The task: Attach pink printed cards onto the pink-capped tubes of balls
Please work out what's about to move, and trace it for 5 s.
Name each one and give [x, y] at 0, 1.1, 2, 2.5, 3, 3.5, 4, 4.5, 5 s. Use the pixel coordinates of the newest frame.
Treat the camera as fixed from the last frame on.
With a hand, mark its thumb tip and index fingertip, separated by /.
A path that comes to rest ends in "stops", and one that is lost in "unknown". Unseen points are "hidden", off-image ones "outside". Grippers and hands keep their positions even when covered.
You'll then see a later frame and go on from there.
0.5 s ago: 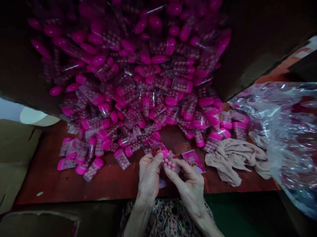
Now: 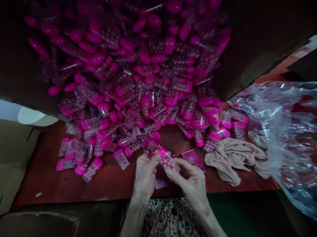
pink-capped tube of balls: [168, 162] [167, 162] [163, 160] [165, 162] [159, 162] [160, 162] [159, 166] [156, 163] [154, 167]
pink printed card sleeve: [154, 148] [157, 147] [156, 148] [157, 147] [151, 152] [153, 156] [154, 160] [151, 159] [150, 163]
left hand: [162, 152]/[162, 151] [158, 153]/[167, 152] [154, 153]/[165, 153] [160, 156]/[165, 155] [150, 151]/[156, 153] [149, 153]/[149, 146] [153, 156]/[151, 151] [145, 152]/[148, 152] [148, 157]/[148, 158]
right hand: [166, 170]/[168, 164] [166, 170]/[167, 163] [164, 170]/[164, 162] [163, 171]/[165, 162] [157, 174]/[160, 163] [159, 173]/[162, 163] [157, 177]/[158, 168] [156, 172]/[157, 163] [150, 183]/[158, 166]

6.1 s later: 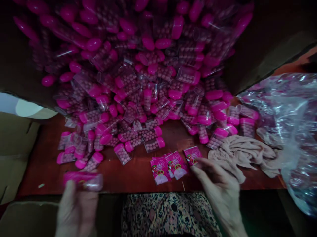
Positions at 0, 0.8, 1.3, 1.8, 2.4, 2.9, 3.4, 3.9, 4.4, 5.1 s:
pink printed card sleeve: [159, 170] [159, 170] [159, 170] [159, 170] [159, 167] [159, 166] [156, 167] [148, 168] [138, 166] [137, 157]
pink-capped tube of balls: [155, 144] [155, 144] [155, 144] [155, 144] [155, 144] [155, 144] [155, 144] [155, 144] [155, 143] [172, 134]

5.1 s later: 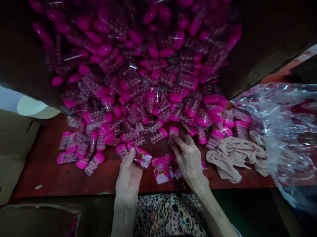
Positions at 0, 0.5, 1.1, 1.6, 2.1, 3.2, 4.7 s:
pink printed card sleeve: [140, 156] [141, 154] [149, 155] [146, 152] [147, 152] [150, 149] [155, 153]
pink-capped tube of balls: [173, 136] [174, 137] [168, 151] [169, 159] [164, 163] [167, 161] [166, 164]
left hand: [134, 151]/[132, 150] [134, 148]/[132, 147] [146, 145]/[146, 148] [141, 144]/[140, 150] [140, 144]/[140, 149] [157, 150]/[156, 149] [168, 161]/[168, 150]
right hand: [173, 142]/[171, 136] [173, 138]/[182, 127] [157, 155]/[164, 146] [168, 154]/[165, 161] [162, 160]/[161, 167] [161, 159]/[162, 164] [159, 169]/[160, 167]

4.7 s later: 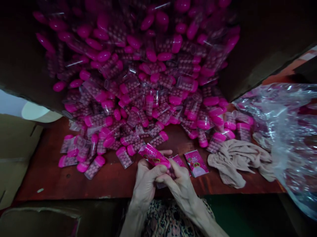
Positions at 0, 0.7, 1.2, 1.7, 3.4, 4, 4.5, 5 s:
pink printed card sleeve: [154, 156] [150, 152] [157, 154] [159, 158] outside hidden hidden hidden
pink-capped tube of balls: [165, 167] [161, 165] [162, 164] [161, 164] outside hidden hidden hidden
pink printed card sleeve: [178, 161] [178, 161] [178, 161] [178, 161] [176, 165] [177, 166] [178, 163] [173, 165]
left hand: [167, 165]/[168, 153] [159, 156]/[161, 157] [165, 162]/[166, 169] [163, 166]/[166, 175] unknown
right hand: [159, 173]/[159, 171] [160, 175]/[161, 153] [164, 173]/[166, 149] [166, 172]/[163, 150] [176, 170]/[173, 164] [186, 171]/[180, 162] [184, 170]/[177, 164] [178, 168]/[177, 173]

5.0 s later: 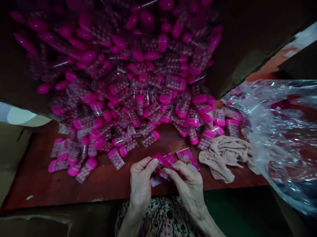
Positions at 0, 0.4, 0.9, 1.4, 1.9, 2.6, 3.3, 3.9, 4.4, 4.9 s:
pink printed card sleeve: [161, 165] [156, 163] [152, 160] [127, 156] [127, 154] [130, 154] [140, 149] [141, 148] [145, 147] [146, 149]
pink-capped tube of balls: [151, 139] [151, 139] [151, 139] [159, 140] [162, 143] [149, 162] [154, 159] [155, 162] [154, 160] [153, 160]
left hand: [158, 159]/[159, 159] [154, 159]/[153, 160] [152, 161]/[150, 159] [123, 154]/[121, 157] [123, 152]/[121, 153] [129, 151]/[126, 152] [139, 147]/[139, 149] [149, 152]/[145, 148] [151, 153]/[151, 150] [151, 155]/[152, 154]
right hand: [167, 167]/[166, 172] [167, 167]/[160, 166] [162, 159]/[158, 164] [154, 146]/[154, 142] [160, 145]/[169, 129] [146, 173]/[144, 153] [162, 176]/[160, 151] [154, 170]/[150, 150] [155, 167]/[151, 155] [154, 168]/[157, 150]

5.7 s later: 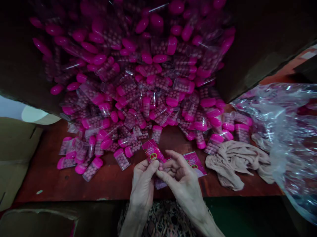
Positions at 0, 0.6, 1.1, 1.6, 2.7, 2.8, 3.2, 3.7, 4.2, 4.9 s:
pink printed card sleeve: [154, 153] [156, 162] [136, 173] hidden hidden hidden hidden hidden hidden hidden
pink-capped tube of balls: [158, 163] [159, 168] [139, 176] hidden hidden hidden hidden hidden hidden hidden
pink printed card sleeve: hidden [173, 161] [173, 161] [171, 165] [172, 167] [173, 167] [173, 167] [165, 165] [154, 163] [147, 165]
left hand: [158, 158]/[158, 162] [163, 172]/[164, 171] [149, 179]/[150, 175] unknown
right hand: [159, 169]/[164, 153] [162, 172]/[162, 168] [162, 176]/[160, 162] [163, 171]/[162, 170] [178, 170]/[167, 162] [178, 170]/[167, 162] [181, 164]/[178, 161] [163, 171]/[164, 171] [161, 169]/[160, 163] [160, 163]/[153, 164]

